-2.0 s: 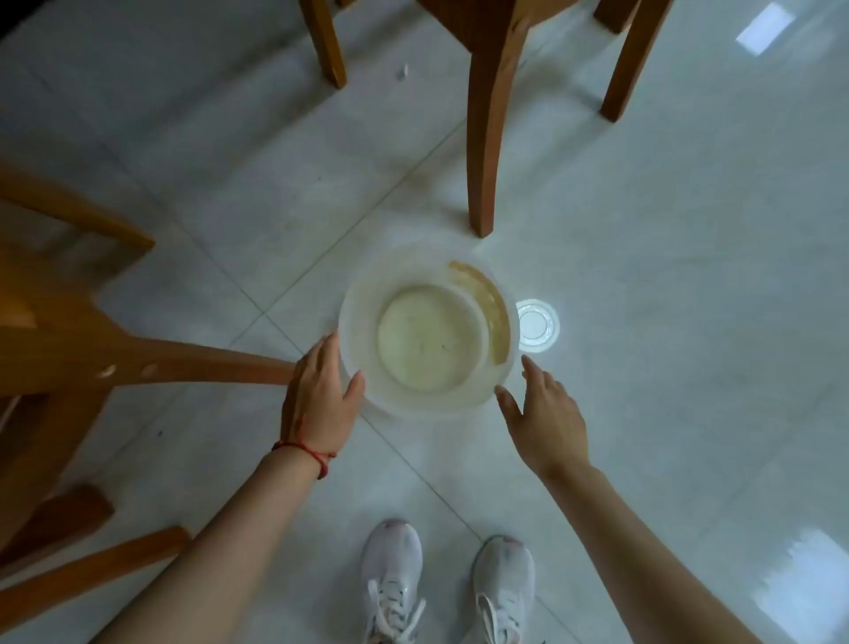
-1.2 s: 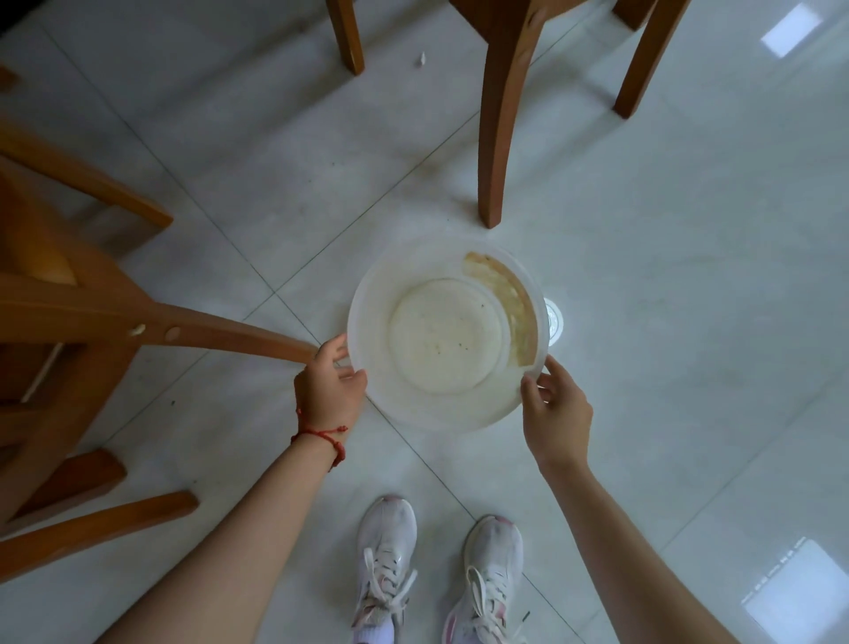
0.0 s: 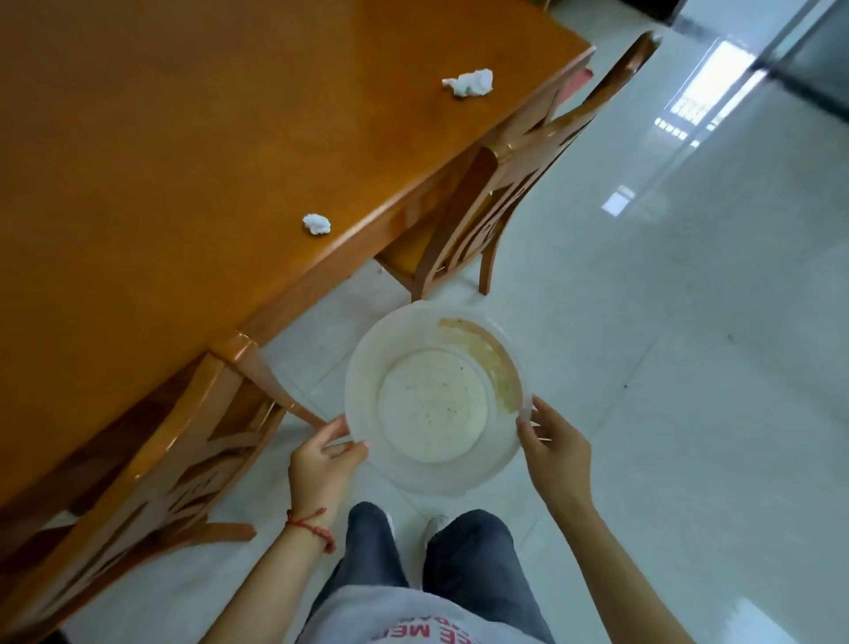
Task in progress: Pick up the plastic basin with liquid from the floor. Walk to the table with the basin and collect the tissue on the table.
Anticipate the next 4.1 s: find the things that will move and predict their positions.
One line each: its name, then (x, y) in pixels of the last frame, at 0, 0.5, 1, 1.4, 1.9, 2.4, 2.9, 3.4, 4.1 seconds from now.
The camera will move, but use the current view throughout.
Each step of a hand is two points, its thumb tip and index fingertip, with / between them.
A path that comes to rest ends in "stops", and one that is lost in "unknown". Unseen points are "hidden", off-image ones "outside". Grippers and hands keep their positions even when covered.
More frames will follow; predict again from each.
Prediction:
translucent plastic basin: (436, 397) (457, 361) (463, 345) (424, 320) (409, 304) (397, 307) (392, 307) (383, 315) (389, 326)
small crumpled white tissue: (316, 224) (316, 224) (316, 224) (316, 224) (316, 224) (316, 224) (316, 224) (330, 272) (350, 338)
left hand: (367, 442)/(353, 414) (393, 410)/(377, 398) (432, 407)/(420, 400) (406, 376)/(393, 374) (404, 371)/(391, 373) (399, 375)/(390, 371) (392, 383)/(394, 372) (387, 389)/(390, 386) (392, 401)/(390, 396)
right hand: (518, 414)/(521, 393) (538, 353)/(533, 333) (520, 302)/(503, 294) (470, 272)/(459, 268) (444, 257)/(432, 258) (423, 256)/(410, 254) (317, 201)/(306, 195) (294, 223)/(284, 228) (375, 262)/(362, 252)

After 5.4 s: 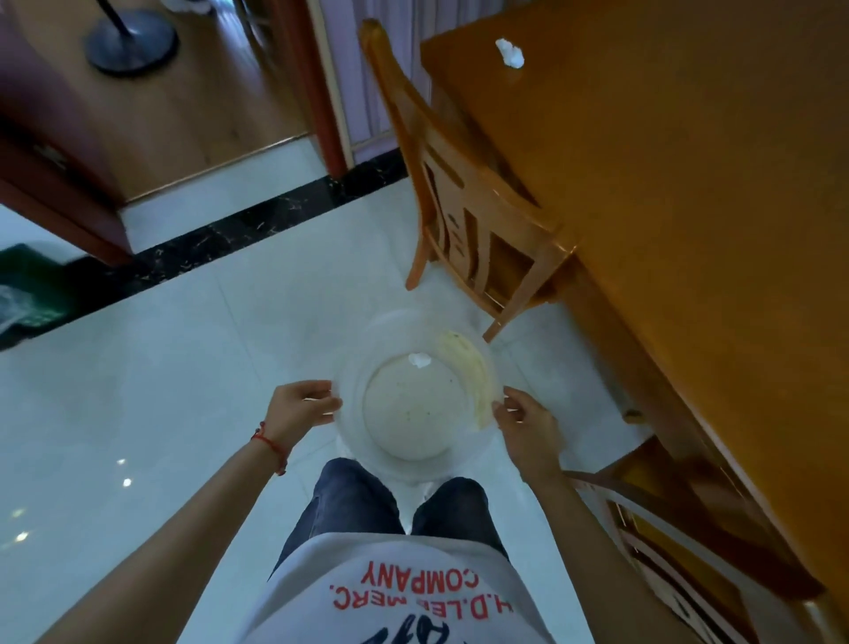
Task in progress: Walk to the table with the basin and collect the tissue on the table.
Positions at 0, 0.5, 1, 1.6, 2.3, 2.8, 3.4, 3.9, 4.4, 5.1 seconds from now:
translucent plastic basin: (417, 396) (304, 320) (264, 232) (266, 122) (295, 53) (340, 31) outside outside (427, 12) (432, 11)
small crumpled white tissue: (419, 360) (313, 290) (275, 217) (282, 116) (326, 68) (368, 44) (417, 19) (440, 16) (447, 22) (450, 17)
left hand: (340, 401)/(339, 387) (226, 335)/(230, 324) (190, 243)/(194, 238) (199, 117)/(204, 115) (249, 31)/(255, 23) (299, 9)/(307, 11) outside outside outside outside
right hand: (494, 400)/(497, 388) (377, 316)/(383, 306) (329, 225)/(337, 222) (328, 128)/(336, 126) (338, 77)/(348, 86) (377, 48)/(384, 55) (418, 20)/(428, 26) (436, 1)/(442, 8) (481, 5)/(494, 12) (512, 31)/(529, 46)

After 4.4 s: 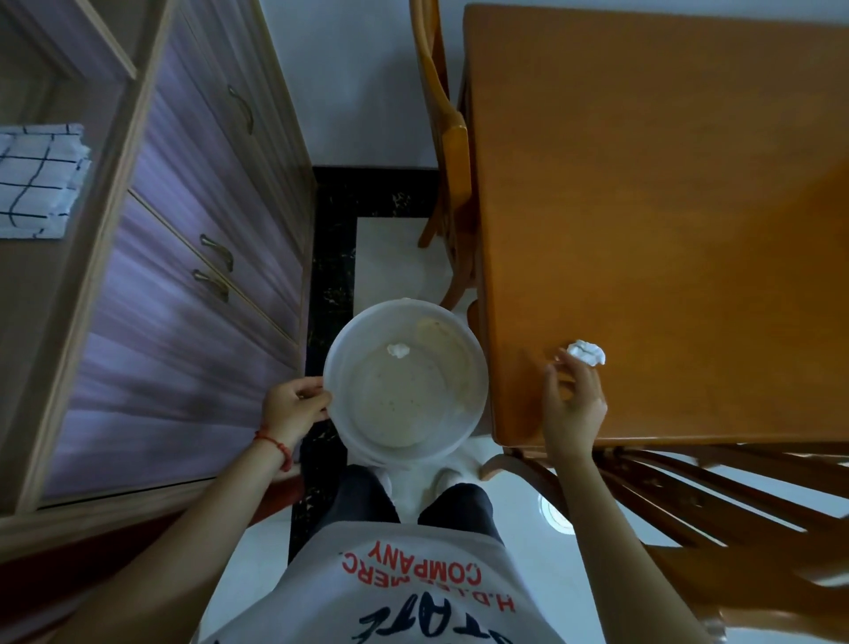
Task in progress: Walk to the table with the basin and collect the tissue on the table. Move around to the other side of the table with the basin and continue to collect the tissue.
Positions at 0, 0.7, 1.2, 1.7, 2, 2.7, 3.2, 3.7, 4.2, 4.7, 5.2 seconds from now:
translucent plastic basin: (406, 382) (405, 375) (405, 376) (406, 381) (391, 391) (369, 451) (396, 528) (422, 580) outside outside outside
small crumpled white tissue: (398, 351) (396, 343) (399, 343) (399, 348) (383, 358) (365, 413) (403, 488) (440, 540) outside outside outside
crumpled white tissue: (585, 353) (567, 348) (499, 354) (404, 372) (394, 385) (379, 438) (409, 512) (435, 564) outside outside outside
left hand: (330, 394)/(328, 377) (334, 386)/(328, 370) (332, 389)/(327, 374) (332, 395)/(330, 379) (314, 407)/(315, 390) (288, 472)/(284, 451) (316, 536)/(317, 512) (349, 546)/(357, 520) (438, 621)/(446, 587) outside outside
right hand: (548, 365)/(555, 352) (552, 331)/(566, 319) (484, 338)/(497, 320) (440, 362)/(452, 337) (452, 376)/(463, 349) (449, 446)/(449, 432) (483, 537)/(482, 516) (502, 638)/(507, 616) outside outside outside

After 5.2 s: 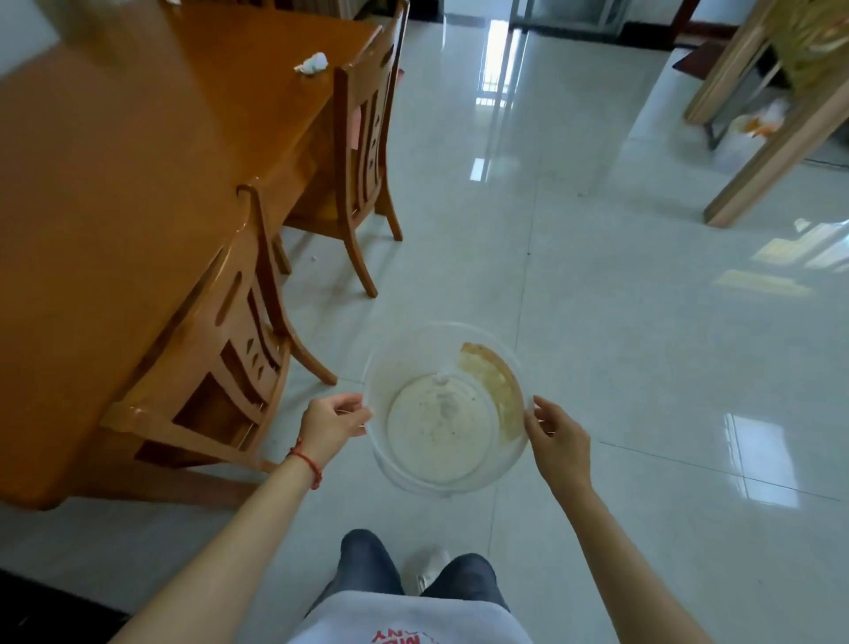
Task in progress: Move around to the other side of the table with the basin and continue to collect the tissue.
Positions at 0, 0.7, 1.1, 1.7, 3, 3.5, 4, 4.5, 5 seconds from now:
translucent plastic basin: (446, 408) (480, 251) (517, 190) (539, 119) (488, 33) (453, 24) (437, 19) (433, 26) (430, 31)
small crumpled white tissue: (442, 378) (476, 231) (511, 174) (534, 105) (478, 24) (440, 16) (424, 15) (420, 26) (419, 33)
crumpled white tissue: (448, 404) (480, 249) (518, 190) (542, 118) (489, 30) (451, 20) (435, 16) (429, 24) (425, 30)
left hand: (368, 411)/(360, 398) (420, 249)/(410, 244) (462, 192)/(452, 189) (493, 127)/(491, 125) (466, 51)/(456, 56) (440, 40)/(440, 40) (440, 34)/(437, 34) (448, 41)/(445, 44) (453, 42)/(450, 48)
right hand: (525, 406)/(527, 397) (544, 246)/(544, 246) (574, 178)/(571, 180) (586, 104)/(584, 107) (513, 8)/(509, 14) (470, 5)/(467, 9) (440, 1)/(434, 6) (423, 7)/(415, 13) (411, 15)/(404, 21)

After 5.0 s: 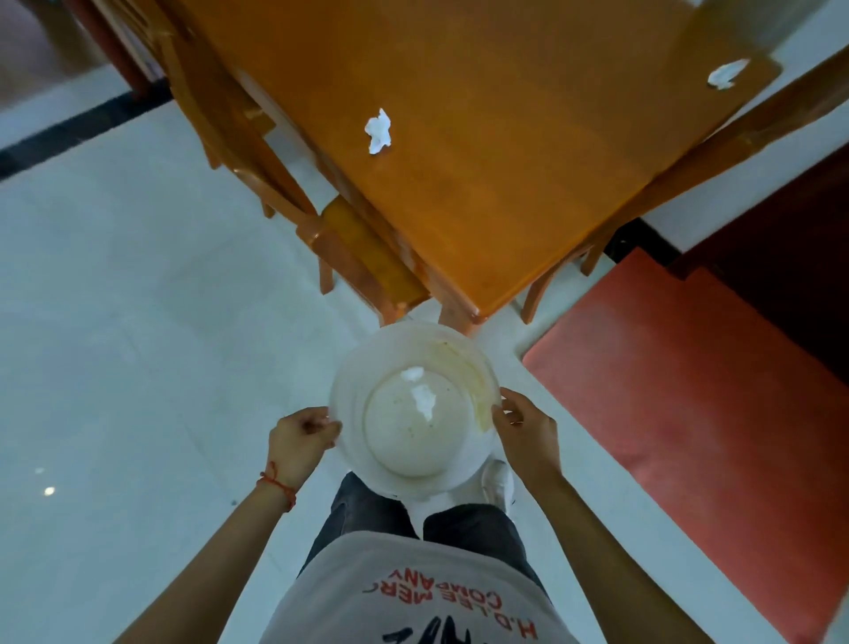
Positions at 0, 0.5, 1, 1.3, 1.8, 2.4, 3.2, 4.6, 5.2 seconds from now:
translucent plastic basin: (415, 409) (436, 417) (428, 395) (422, 390) (418, 384) (415, 382) (408, 367) (436, 412) (529, 413)
small crumpled white tissue: (413, 373) (420, 388) (405, 370) (396, 367) (388, 360) (379, 355) (374, 344) (405, 391) (502, 385)
crumpled white tissue: (424, 400) (442, 405) (430, 382) (422, 378) (413, 366) (404, 357) (401, 348) (431, 397) (526, 397)
large crumpled white tissue: (378, 131) (378, 131) (378, 131) (378, 131) (378, 131) (373, 133) (429, 193) (457, 387) (546, 397)
left hand: (337, 423)/(337, 413) (372, 470)/(368, 460) (376, 460)/(370, 449) (380, 455)/(373, 446) (395, 451)/(380, 453) (393, 447)/(379, 448) (387, 430)/(375, 431) (404, 485)/(393, 481) (495, 483)/(482, 473)
right hand: (496, 407)/(496, 388) (505, 374)/(495, 357) (485, 345)/(474, 331) (483, 296)/(472, 284) (436, 169)/(422, 164) (354, 119)/(346, 114) (409, 198)/(398, 193) (470, 345)/(452, 328) (565, 349)/(551, 342)

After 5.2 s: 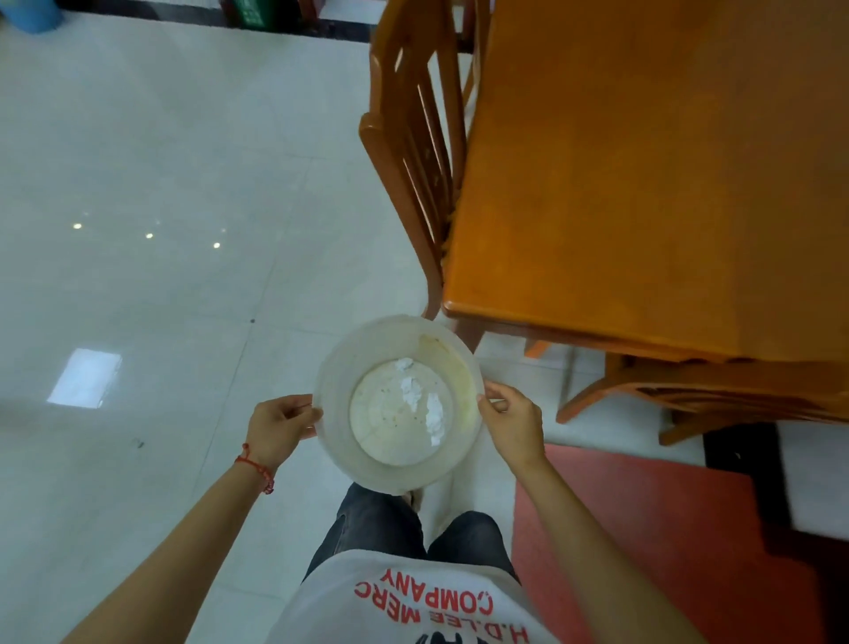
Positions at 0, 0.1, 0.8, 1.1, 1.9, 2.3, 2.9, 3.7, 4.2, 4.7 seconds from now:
translucent plastic basin: (399, 404) (422, 419) (549, 439) (579, 434) (641, 448) (625, 436) (632, 436) (659, 443) (663, 443) (671, 442)
small crumpled white tissue: (403, 364) (427, 380) (565, 403) (593, 396) (641, 410) (624, 397) (628, 397) (650, 409) stops
crumpled white tissue: (411, 392) (434, 409) (562, 433) (590, 428) (652, 440) (633, 427) (643, 426) (669, 433) stops
large crumpled white tissue: (434, 418) (455, 436) (568, 469) (595, 464) (663, 465) (650, 450) (658, 447) (681, 442) stops
left hand: (320, 411)/(324, 400) (342, 421)/(346, 409) (474, 399)/(477, 392) (502, 396)/(505, 389) (561, 454)/(555, 441) (557, 445)/(551, 433) (569, 450)/(559, 438) (619, 486)/(599, 474) stops
right hand: (481, 397)/(480, 383) (506, 418)/(504, 403) (642, 482)/(638, 463) (671, 478)/(669, 457) (736, 446)/(726, 427) (773, 436)/(763, 409) outside outside outside (783, 294)/(776, 270)

